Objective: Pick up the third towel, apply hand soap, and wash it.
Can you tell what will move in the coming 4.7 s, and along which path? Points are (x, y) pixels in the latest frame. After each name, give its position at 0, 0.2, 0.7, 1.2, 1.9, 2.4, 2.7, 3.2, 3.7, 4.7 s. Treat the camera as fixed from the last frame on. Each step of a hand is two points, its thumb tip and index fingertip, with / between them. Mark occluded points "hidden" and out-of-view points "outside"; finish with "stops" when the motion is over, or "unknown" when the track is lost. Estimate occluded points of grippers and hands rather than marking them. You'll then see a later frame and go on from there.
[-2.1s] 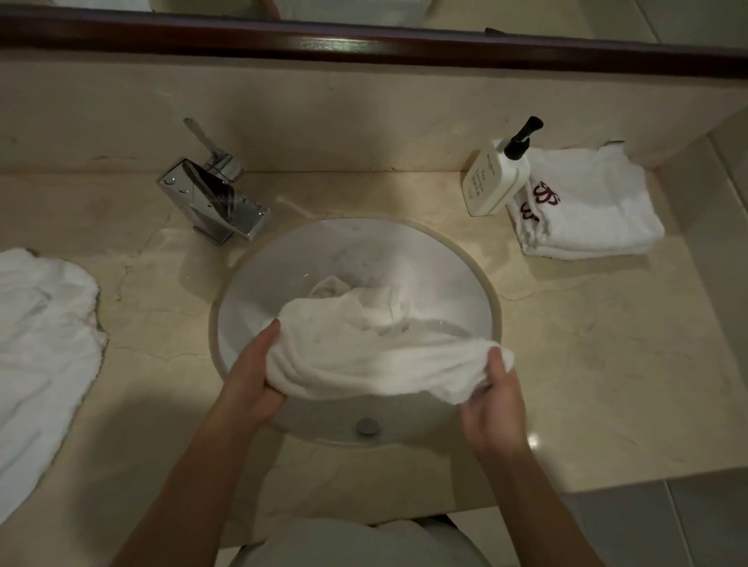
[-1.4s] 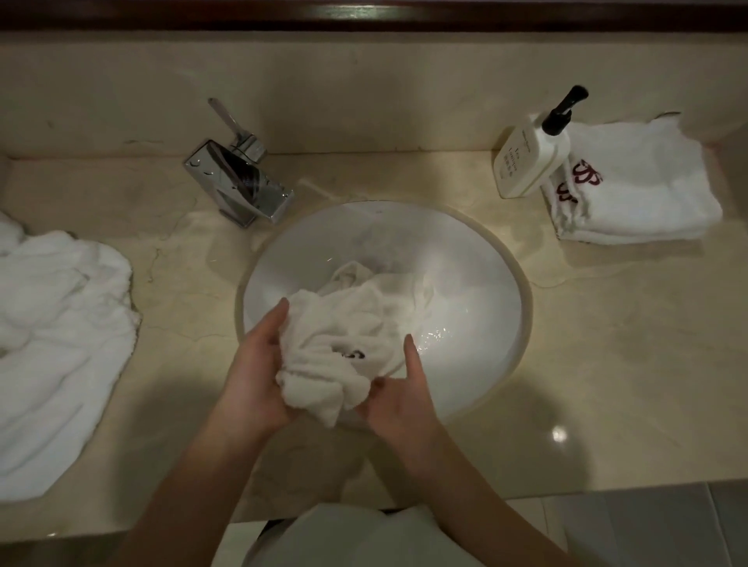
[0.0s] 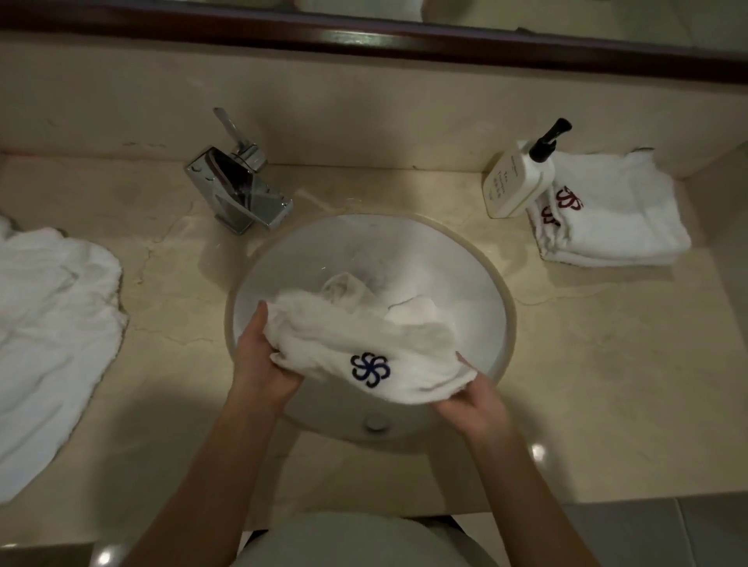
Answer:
wet white towel with dark flower logo: (365, 345) (371, 353) (363, 332) (373, 342) (389, 326) (390, 331) (392, 324) (366, 347) (388, 319) (373, 350)
left hand: (272, 302)/(317, 300) (267, 310)/(307, 314) (340, 286)/(354, 300) (358, 293)/(373, 305) (315, 316)/(344, 315) (378, 303)/(394, 323) (374, 280)/(394, 313) (328, 282)/(354, 297) (372, 288)/(391, 304) (347, 282)/(366, 300)
right hand: (431, 340)/(410, 337) (448, 340)/(417, 341) (375, 297)/(360, 310) (391, 272)/(378, 289) (424, 293)/(415, 297) (395, 288)/(377, 299) (393, 263)/(376, 286) (364, 277)/(345, 298) (400, 242)/(378, 271) (370, 285)/(361, 301)

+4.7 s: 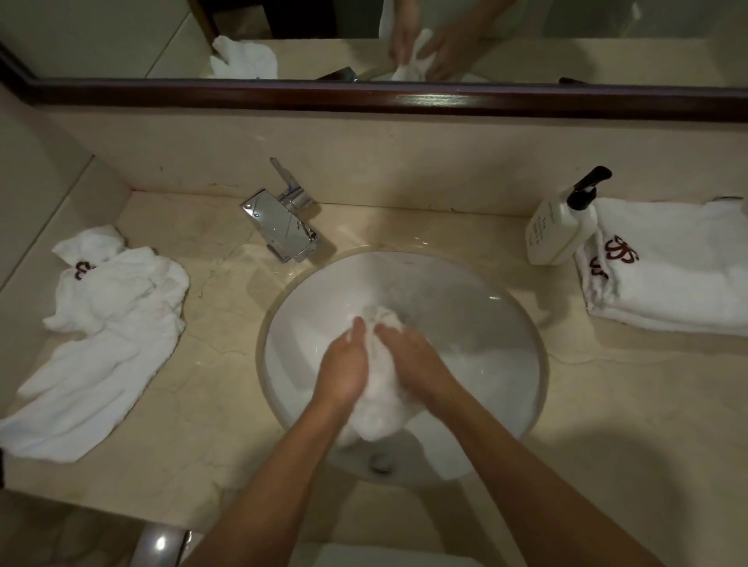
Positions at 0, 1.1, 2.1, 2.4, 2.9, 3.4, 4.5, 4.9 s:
wet white towel with dark flower logo: (379, 386) (397, 356) (366, 362) (381, 363) (397, 371) (397, 369) (381, 365) (391, 371)
left hand: (360, 316)/(380, 335) (337, 378)/(350, 373) (343, 306)/(364, 326) (362, 309)/(377, 342) (359, 371)/(371, 346) (382, 325)/(389, 343) (354, 304)/(373, 325) (343, 356)/(366, 362)
right hand: (383, 321)/(376, 335) (478, 324)/(440, 321) (371, 308)/(360, 331) (400, 285)/(385, 308) (441, 338)/(413, 342) (395, 297)/(400, 311) (382, 289)/(370, 314) (437, 327)/(416, 325)

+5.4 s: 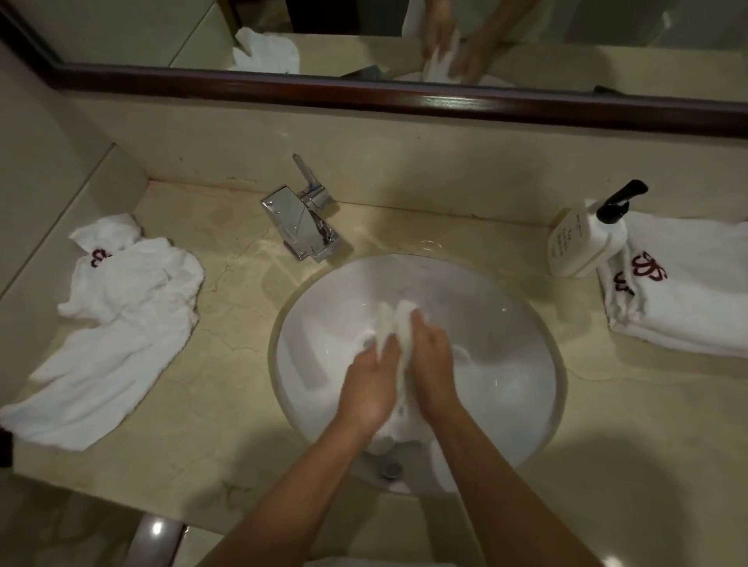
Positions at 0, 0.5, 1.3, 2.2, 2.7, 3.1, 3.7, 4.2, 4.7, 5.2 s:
wet white towel with dark flower logo: (401, 376) (373, 385) (402, 376) (390, 391) (400, 383) (390, 392) (403, 370) (366, 371) (371, 367) (376, 381)
left hand: (389, 330)/(405, 341) (364, 308)/(380, 331) (381, 326)/(405, 353) (375, 301)/(396, 330) (372, 309)/(394, 329) (364, 316)/(376, 335) (380, 320)/(404, 341) (363, 342)/(388, 355) (351, 315)/(365, 327) (326, 345)/(335, 343)
right hand: (409, 312)/(396, 324) (375, 324)/(358, 345) (409, 347)/(404, 360) (404, 311)/(392, 332) (401, 301)/(391, 320) (394, 328)/(383, 344) (412, 292)/(401, 308) (374, 346)/(371, 357) (391, 302)/(406, 308) (474, 383)/(471, 396)

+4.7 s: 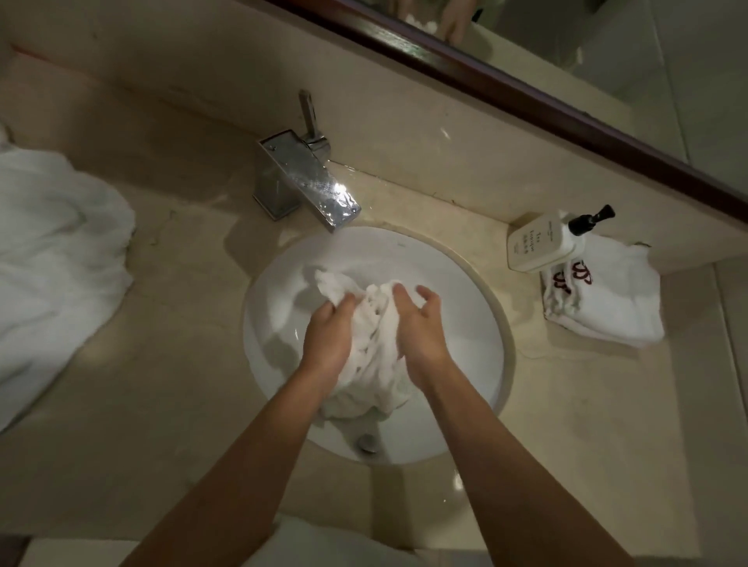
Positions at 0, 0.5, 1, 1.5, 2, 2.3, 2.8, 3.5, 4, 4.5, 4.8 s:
wet white towel with dark flower logo: (368, 348) (373, 362) (386, 374) (362, 380) (369, 364) (362, 341) (352, 359) (364, 372) (359, 366) (367, 368) (363, 341)
left hand: (351, 294)/(363, 307) (318, 324)/(327, 321) (311, 324)/(296, 322) (351, 348)/(368, 358) (323, 325)/(314, 328) (403, 309)/(406, 352) (343, 277)/(358, 306) (354, 300)/(360, 327) (362, 278)/(366, 305) (328, 328)/(341, 342) (359, 311)/(354, 328)
right hand: (396, 284)/(402, 290) (465, 364)/(464, 377) (493, 412)/(476, 375) (375, 391)/(374, 414) (442, 361)/(422, 353) (410, 296)/(388, 308) (364, 281)/(357, 298) (382, 303)/(370, 319) (388, 282)/(377, 299) (395, 369)/(394, 357) (378, 306)/(379, 316)

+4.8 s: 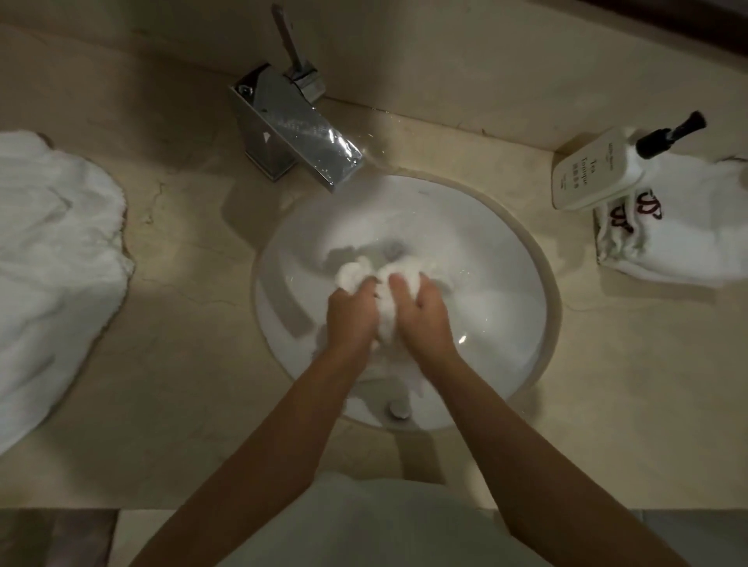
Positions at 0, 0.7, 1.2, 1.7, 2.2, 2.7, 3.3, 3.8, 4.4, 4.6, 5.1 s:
wet white towel with dark flower logo: (385, 306) (402, 314) (397, 323) (387, 351) (375, 314) (378, 322) (391, 343) (393, 329) (387, 319) (387, 308) (380, 339)
left hand: (377, 275)/(375, 292) (406, 261)/(404, 287) (361, 285)/(377, 324) (374, 299)/(384, 311) (363, 250)/(377, 264) (365, 257)/(377, 267) (367, 316)/(388, 321) (382, 273)/(396, 303) (370, 249)/(387, 283) (385, 255)/(396, 289) (318, 287)/(369, 308)
right hand: (398, 269)/(401, 277) (411, 239)/(398, 257) (447, 275)/(418, 273) (404, 322)/(383, 323) (374, 251)/(368, 276) (378, 251)/(366, 269) (425, 336)/(396, 334) (411, 267)/(392, 286) (392, 240)/(375, 262) (406, 232)/(393, 257) (404, 306)/(386, 314)

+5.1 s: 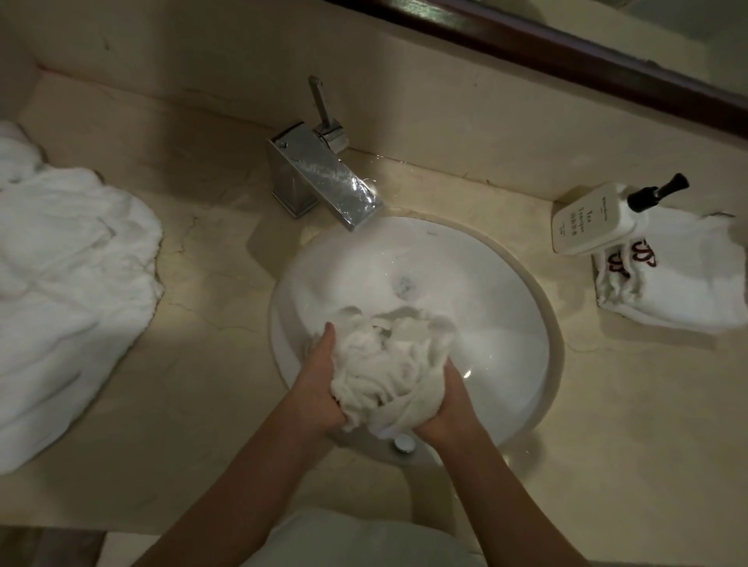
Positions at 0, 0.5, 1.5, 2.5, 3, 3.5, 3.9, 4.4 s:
wet white towel with dark flower logo: (388, 371) (377, 347) (388, 339) (394, 349) (389, 344) (383, 371) (381, 346) (395, 351)
left hand: (331, 318)/(378, 340) (372, 288)/(373, 296) (384, 305)/(394, 299) (389, 280)/(399, 302) (380, 322)/(386, 320) (373, 320)/(383, 330) (400, 294)/(414, 313) (381, 312)/(388, 320)
right hand: (412, 339)/(394, 347) (391, 286)/(375, 302) (393, 277)/(384, 298) (406, 276)/(389, 296) (431, 275)/(402, 292) (409, 323)/(390, 334) (417, 280)/(406, 297) (454, 306)/(428, 306)

